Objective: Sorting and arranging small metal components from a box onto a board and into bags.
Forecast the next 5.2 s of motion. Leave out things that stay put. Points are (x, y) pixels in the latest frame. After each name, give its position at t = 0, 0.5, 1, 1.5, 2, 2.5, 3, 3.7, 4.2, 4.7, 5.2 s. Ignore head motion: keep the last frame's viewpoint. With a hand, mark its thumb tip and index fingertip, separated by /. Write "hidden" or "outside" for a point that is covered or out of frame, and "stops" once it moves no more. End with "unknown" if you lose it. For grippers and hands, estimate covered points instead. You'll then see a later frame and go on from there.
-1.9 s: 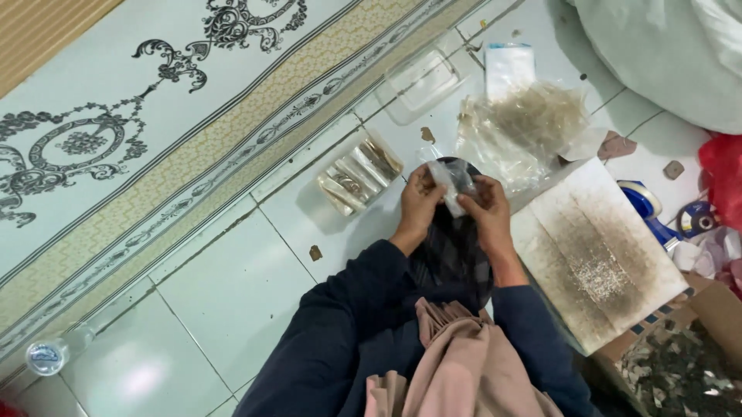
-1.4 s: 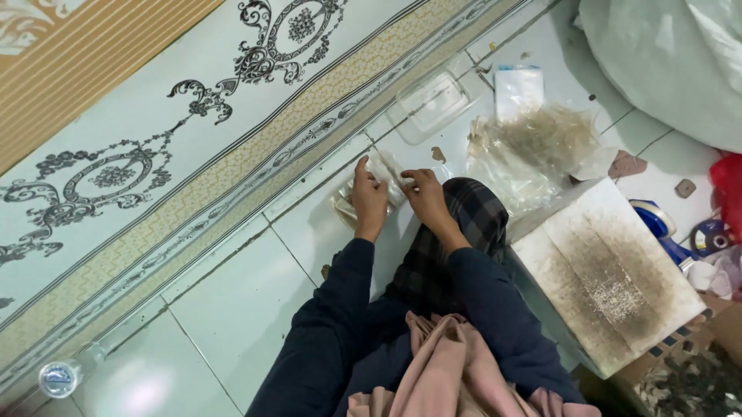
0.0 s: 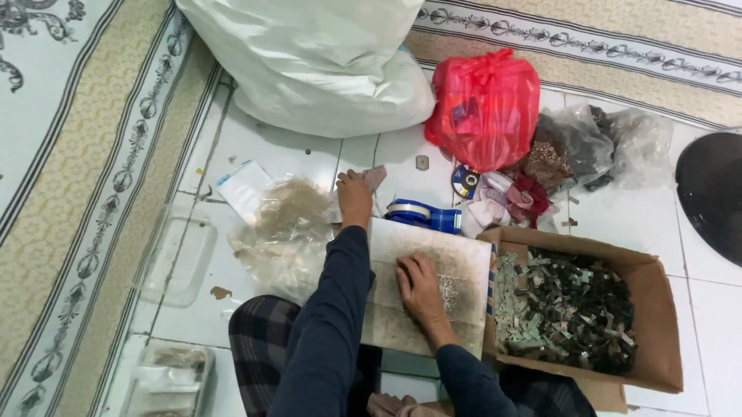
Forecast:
pale pink wiping cloth: (366, 181) (371, 177) (377, 260) (379, 315) (401, 325) (491, 335) (473, 381) (457, 281) (403, 226) (371, 182) (397, 196)
left hand: (366, 188)/(354, 175) (372, 174)/(370, 172) (398, 280)/(399, 270) (404, 334)/(405, 312) (416, 342)/(420, 308) (454, 337)/(458, 317) (528, 366)/(497, 322) (445, 267)/(452, 259) (365, 186)/(369, 182) (371, 169)/(345, 157) (499, 273)/(502, 254)
right hand: (398, 268)/(400, 259) (400, 266)/(400, 256) (399, 267)/(385, 257) (382, 321)/(387, 292) (407, 325)/(404, 303) (493, 296)/(483, 271) (493, 315)/(489, 288) (468, 314)/(466, 283) (452, 319)/(424, 311) (479, 323)/(470, 310) (549, 285)/(548, 275)

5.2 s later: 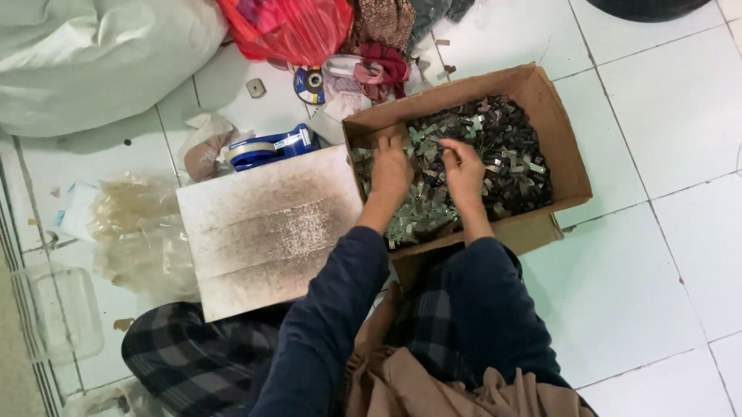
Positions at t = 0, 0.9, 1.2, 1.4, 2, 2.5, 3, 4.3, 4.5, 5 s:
flat grey metal plate: hidden hidden hidden hidden hidden (426, 182) (421, 185) (357, 176) (294, 179) (280, 191)
left hand: (404, 161)/(398, 139) (407, 195)/(405, 183) (417, 186)/(417, 172) (400, 190)/(399, 166) (407, 203)/(411, 180) (413, 186)/(420, 179) (407, 187)/(422, 167) (350, 192)/(345, 169) (286, 193)/(282, 176) (329, 179)/(332, 164)
right hand: (448, 150)/(443, 139) (426, 195)/(426, 180) (428, 180)/(417, 169) (428, 184)/(424, 176) (415, 199)/(421, 190) (424, 189)/(421, 178) (419, 199)/(417, 183) (358, 178)/(362, 170) (294, 180)/(298, 173) (337, 163)/(340, 155)

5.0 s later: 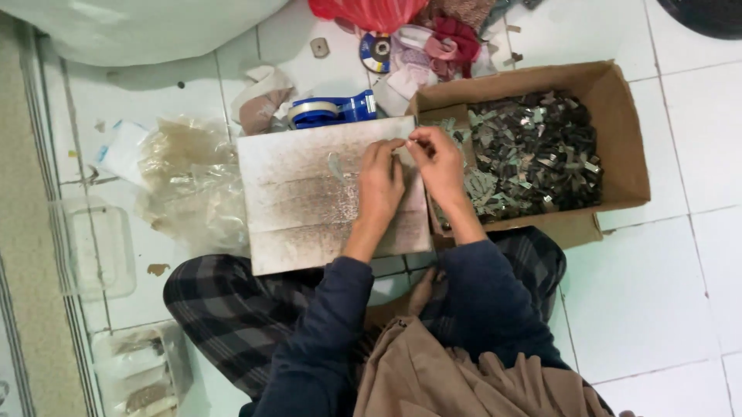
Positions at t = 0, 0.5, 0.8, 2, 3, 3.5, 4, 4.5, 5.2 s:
flat grey metal plate: hidden hidden hidden hidden hidden (457, 165) (348, 164) stops
left hand: (396, 157)/(404, 142) (455, 184)/(456, 174) (459, 175)/(463, 169) (329, 170)/(326, 152) (455, 186)/(459, 174) (456, 157)/(461, 144) (330, 164)/(332, 148) (455, 185)/(465, 177) (447, 199)/(445, 197)
right hand: (407, 142)/(412, 134) (476, 191)/(469, 168) (470, 187)/(470, 171) (348, 161)/(349, 153) (469, 191)/(468, 190) (458, 173)/(459, 168) (355, 163)/(357, 154) (474, 170)/(471, 165) (469, 206)/(467, 188)

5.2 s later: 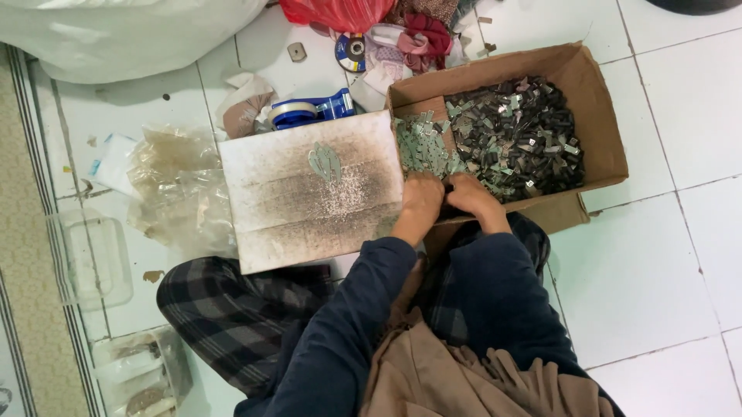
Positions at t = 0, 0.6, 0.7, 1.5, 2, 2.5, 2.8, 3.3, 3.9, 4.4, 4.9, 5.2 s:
flat grey metal plate: hidden (439, 164) (439, 165) (439, 164) (401, 161) (339, 158) (344, 162) stops
left hand: (430, 192)/(428, 190) (430, 163)/(439, 153) (432, 164)/(439, 156) (426, 165)/(432, 158) (393, 152)/(388, 137) (334, 174)/(335, 162) (400, 159)/(408, 149) (434, 191)/(434, 189) (429, 187)/(428, 187) (425, 180)/(429, 183) (426, 184)/(427, 185) (430, 172)/(432, 165)
right hand: (450, 197)/(448, 180) (450, 175)/(445, 159) (450, 176)/(442, 157) (446, 171)/(446, 152) (403, 166)/(406, 153) (339, 167)/(339, 148) (417, 148)/(417, 138) (460, 166)/(461, 157) (450, 175)/(445, 167) (451, 171)/(450, 169) (450, 189)/(449, 185) (452, 176)/(446, 173)

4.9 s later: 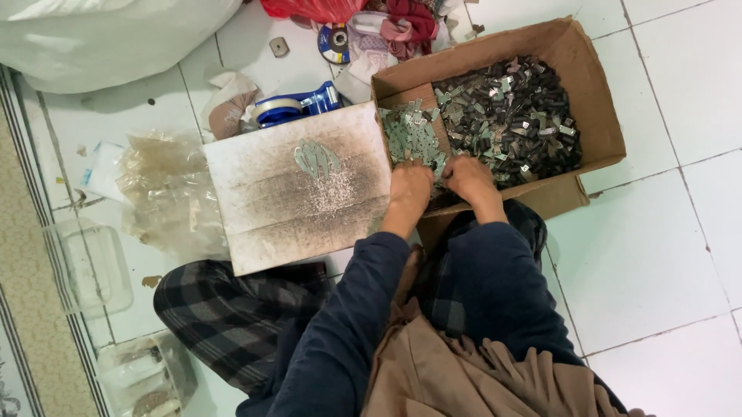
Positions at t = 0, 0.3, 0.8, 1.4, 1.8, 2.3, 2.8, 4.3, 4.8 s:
flat grey metal plate: hidden (440, 160) (423, 150) (344, 167) stops
flat grey metal plate: hidden hidden hidden hidden hidden hidden (392, 173) (315, 187) (315, 187)
left hand: (420, 178)/(421, 179) (422, 165)/(424, 159) (386, 165)/(400, 150) (330, 180)/(335, 166) (432, 181)/(439, 179) (424, 183)/(427, 187) (393, 188)/(389, 172) (425, 186)/(431, 191) (428, 178)/(435, 177)
right hand: (445, 182)/(444, 177) (446, 169)/(440, 166) (424, 159)/(424, 154) (347, 164)/(348, 149) (449, 179)/(444, 174) (447, 187)/(441, 184) (455, 147)/(448, 136) (451, 196)/(451, 200) (433, 185)/(433, 179)

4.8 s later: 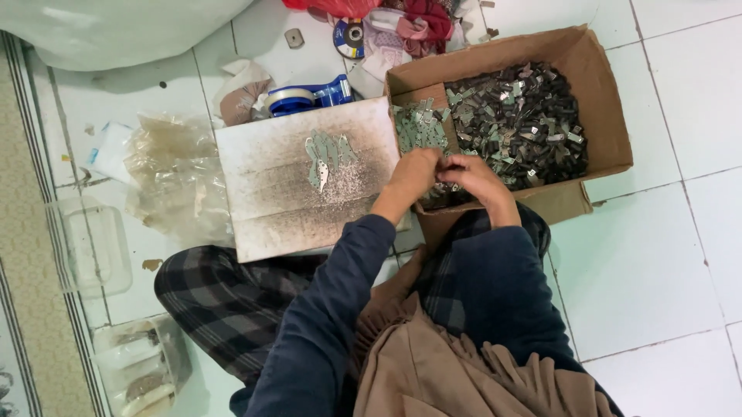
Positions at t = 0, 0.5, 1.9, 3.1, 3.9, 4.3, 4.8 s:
flat grey metal plate: hidden (435, 157) (342, 173) hidden hidden hidden hidden
left hand: (431, 171)/(438, 170) (431, 156)/(436, 144) (432, 170)/(437, 174) (310, 191)/(320, 186) (274, 199)/(270, 181) (200, 179)/(200, 167) (181, 134)/(173, 135)
right hand: (436, 177)/(436, 172) (439, 164)/(438, 157) (453, 177)/(446, 169) (353, 174)/(360, 172) (276, 180)/(272, 172) (259, 185)/(260, 181) (262, 190)/(263, 189)

